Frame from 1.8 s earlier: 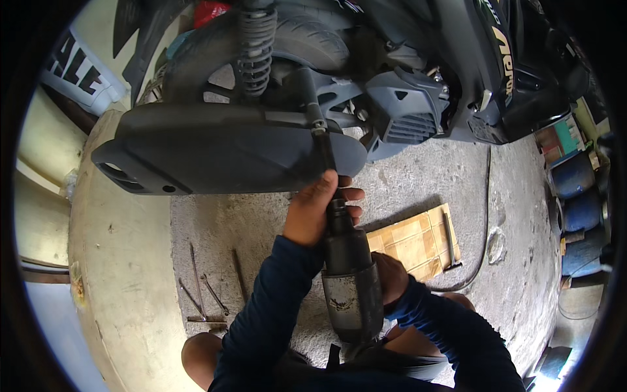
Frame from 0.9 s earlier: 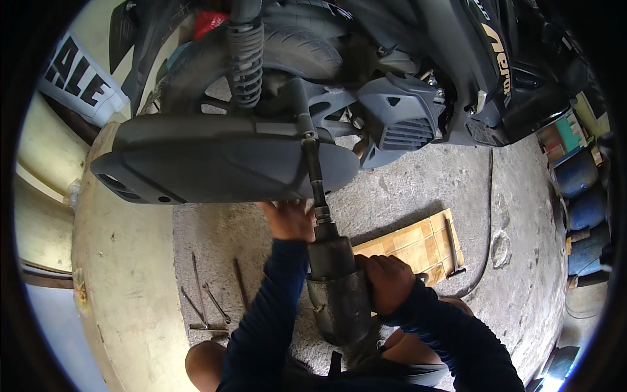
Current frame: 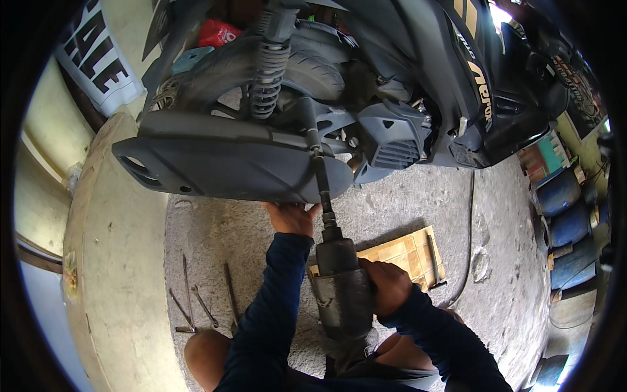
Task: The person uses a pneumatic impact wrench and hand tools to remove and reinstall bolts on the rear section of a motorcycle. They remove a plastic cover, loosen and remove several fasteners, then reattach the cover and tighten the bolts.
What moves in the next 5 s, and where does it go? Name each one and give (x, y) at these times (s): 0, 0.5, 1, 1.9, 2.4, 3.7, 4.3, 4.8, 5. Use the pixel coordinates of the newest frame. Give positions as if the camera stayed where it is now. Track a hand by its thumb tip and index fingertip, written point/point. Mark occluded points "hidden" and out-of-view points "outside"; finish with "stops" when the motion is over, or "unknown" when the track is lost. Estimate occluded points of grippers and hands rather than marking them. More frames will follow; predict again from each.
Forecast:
pneumatic impact wrench: (342, 286) (395, 292) (364, 275) (347, 285) stops
exhaust muffler with black plastic cover: (235, 159) (234, 162) (233, 162) (223, 160) (257, 183) (386, 209) stops
black deep socket: (320, 174) (381, 230) (364, 227) hidden hidden (359, 236) stops
long steel bolt: hidden (342, 225) (342, 225) (342, 225) (342, 225) (342, 225) (342, 225) (342, 225) (328, 233)
left hand: (256, 199)/(283, 180) (255, 193)/(281, 178) (252, 191)/(281, 176) (252, 188)/(273, 183) (278, 213)/(304, 208) (318, 263)/(320, 260) (308, 237)/(309, 231) (229, 137)/(214, 131) (244, 143)/(220, 136)
right hand: (356, 289)/(359, 260) (406, 300)/(408, 286) (375, 270)/(374, 263) (260, 153)/(284, 153) (309, 184)/(318, 193) (393, 200)/(399, 202) (387, 199)/(393, 198) (338, 243)/(339, 239) (327, 241)/(329, 237)

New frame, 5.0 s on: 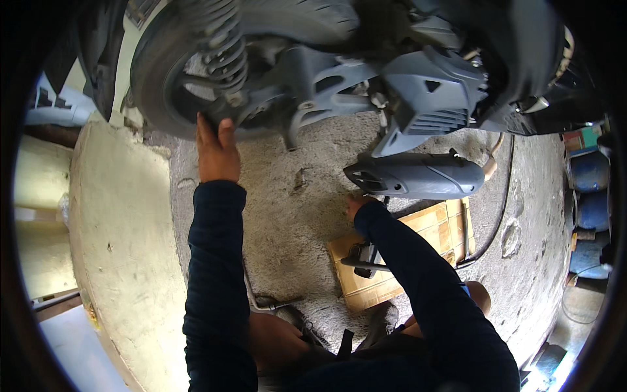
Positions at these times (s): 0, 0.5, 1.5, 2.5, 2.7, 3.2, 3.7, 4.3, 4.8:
long steel bolt: (350, 199) (327, 182) hidden hidden hidden hidden hidden hidden hidden
long steel bolt: (299, 180) (299, 180) (299, 180) (299, 180) (299, 180) (299, 180) (323, 203) (400, 213) (415, 201)
left hand: (224, 120)/(197, 114) (226, 116)/(203, 109) (224, 117)/(204, 110) (218, 116)/(202, 109) (217, 116)/(200, 109) (219, 114)/(202, 109) (222, 113)/(202, 108) (218, 112)/(201, 107) (185, 109)/(167, 98)
right hand: (349, 207)/(352, 201) (328, 193)/(327, 185) (337, 205)/(340, 199) (468, 166)/(472, 165) (464, 165)/(470, 166) (386, 201)/(384, 190) (333, 209)/(329, 202) (399, 222)/(399, 223) (408, 202)/(407, 205)

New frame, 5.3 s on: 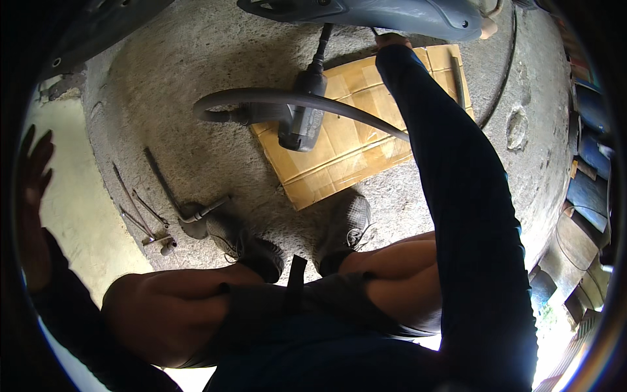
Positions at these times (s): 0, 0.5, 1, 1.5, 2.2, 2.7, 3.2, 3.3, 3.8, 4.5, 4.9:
pneumatic impact wrench: (304, 111) (304, 111) (304, 111) (304, 111) (304, 111) (304, 111) (304, 111) (304, 111) (303, 112) (192, 170) (184, 163)
black deep socket: (325, 35) (325, 35) (325, 35) (325, 35) (325, 35) (325, 35) (325, 35) (325, 35) (325, 35) (164, 20) (123, 76)
long steel bolt: (374, 32) (372, 43) (403, 48) hidden hidden hidden hidden hidden hidden hidden hidden
right hand: (369, 35)/(377, 39) (377, 24)/(378, 27) (408, 42)/(408, 43) (426, 36)/(427, 38) (453, 37)/(470, 44) (357, 31)/outside (350, 37)/outside (324, 33)/(332, 7) (286, 130)/(277, 95) (207, 259)/(138, 202) (351, 50)/outside

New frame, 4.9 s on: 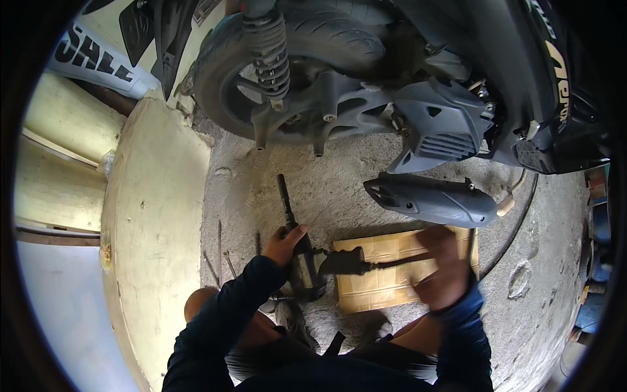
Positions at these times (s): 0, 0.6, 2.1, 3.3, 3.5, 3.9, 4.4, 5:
pneumatic impact wrench: (307, 267) (326, 277) (364, 259) stops
L-shaped socket wrench handle: (259, 247) (259, 247) (259, 247) (322, 201) (324, 201) (329, 201) (334, 201) (319, 198)
black deep socket: (283, 187) (278, 195) (275, 177) (298, 122) (300, 121) (318, 118) (297, 122) (281, 125)
left hand: (303, 227)/(296, 231) (277, 207)/(275, 211) (280, 205)/(282, 203) (288, 137)/(299, 145) (294, 143)/(288, 140) (308, 142)/(302, 139) (293, 140)/(285, 142) (282, 139)/(273, 151)
right hand: (416, 266)/(410, 241) (355, 259)/(339, 247) (315, 253)/(312, 229) (308, 204)/(317, 203) (312, 208)/(319, 202) (333, 200)/(327, 190) (316, 200)/(329, 201) (313, 204)/(324, 206)

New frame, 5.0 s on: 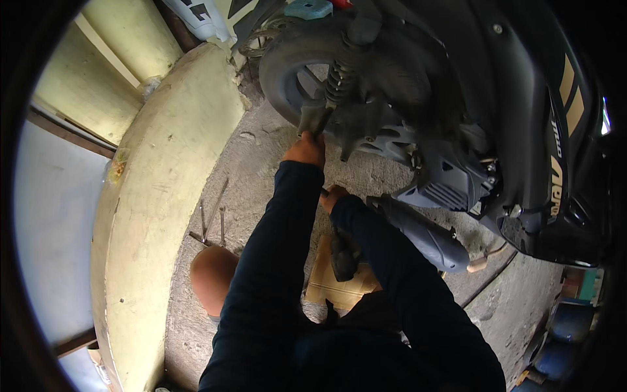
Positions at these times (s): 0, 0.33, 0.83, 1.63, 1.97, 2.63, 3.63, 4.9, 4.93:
L-shaped socket wrench handle: (324, 194) (325, 194) (315, 141) (297, 162) (302, 171) (268, 163) (271, 167) (323, 193) (323, 190)
black deep socket: (322, 122) (317, 122) (317, 122) (317, 123) (323, 123) (331, 123) (329, 126) (331, 164) (330, 162)
left hand: (321, 135)/(308, 141) (313, 137)/(302, 141) (307, 136)/(316, 153) (287, 171)/(288, 183) (299, 181)/(295, 180) (301, 173)/(310, 175) (293, 178)/(312, 179) (324, 198)/(325, 211) (324, 196)/(325, 209)
right hand: (318, 196)/(327, 202) (329, 203)/(341, 205) (302, 151)/(303, 139) (290, 158)/(288, 166) (301, 167)/(303, 168) (325, 140)/(318, 143) (315, 140)/(304, 141) (326, 165)/(321, 178) (328, 165)/(322, 177)

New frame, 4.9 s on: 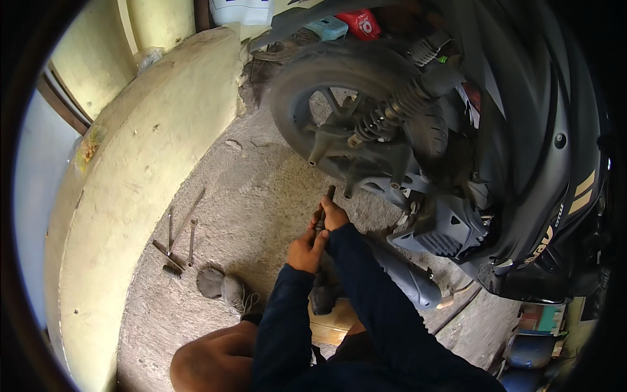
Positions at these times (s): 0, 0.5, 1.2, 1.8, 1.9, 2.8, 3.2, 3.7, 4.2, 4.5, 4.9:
L-shaped socket wrench handle: (319, 223) (332, 212) (346, 236) (270, 178) (283, 199) (346, 231) (281, 162) (346, 233) (308, 207) (333, 230) (283, 181)
black deep socket: (330, 194) (344, 159) (344, 157) (344, 158) (346, 157) (339, 157) (339, 160) (334, 165) (343, 157) stops
left hand: (322, 231)/(317, 243) (338, 196)/(333, 211) (312, 186)/(325, 198) (297, 190)/(319, 195) (296, 193)/(324, 206) (312, 207)/(350, 222) (300, 205)/(305, 188) (310, 206)/(324, 209) (309, 205)/(298, 194) (301, 200)/(303, 195) (312, 208)/(321, 200)
right hand: (326, 196)/(317, 208) (336, 232)/(332, 225) (368, 256)/(368, 241) (360, 170)/(360, 157) (343, 178)/(329, 173) (338, 168)/(323, 169) (328, 170)/(325, 171) (326, 168)/(322, 165) (327, 162)/(325, 164) (331, 165)/(323, 164) (328, 163)/(329, 165)

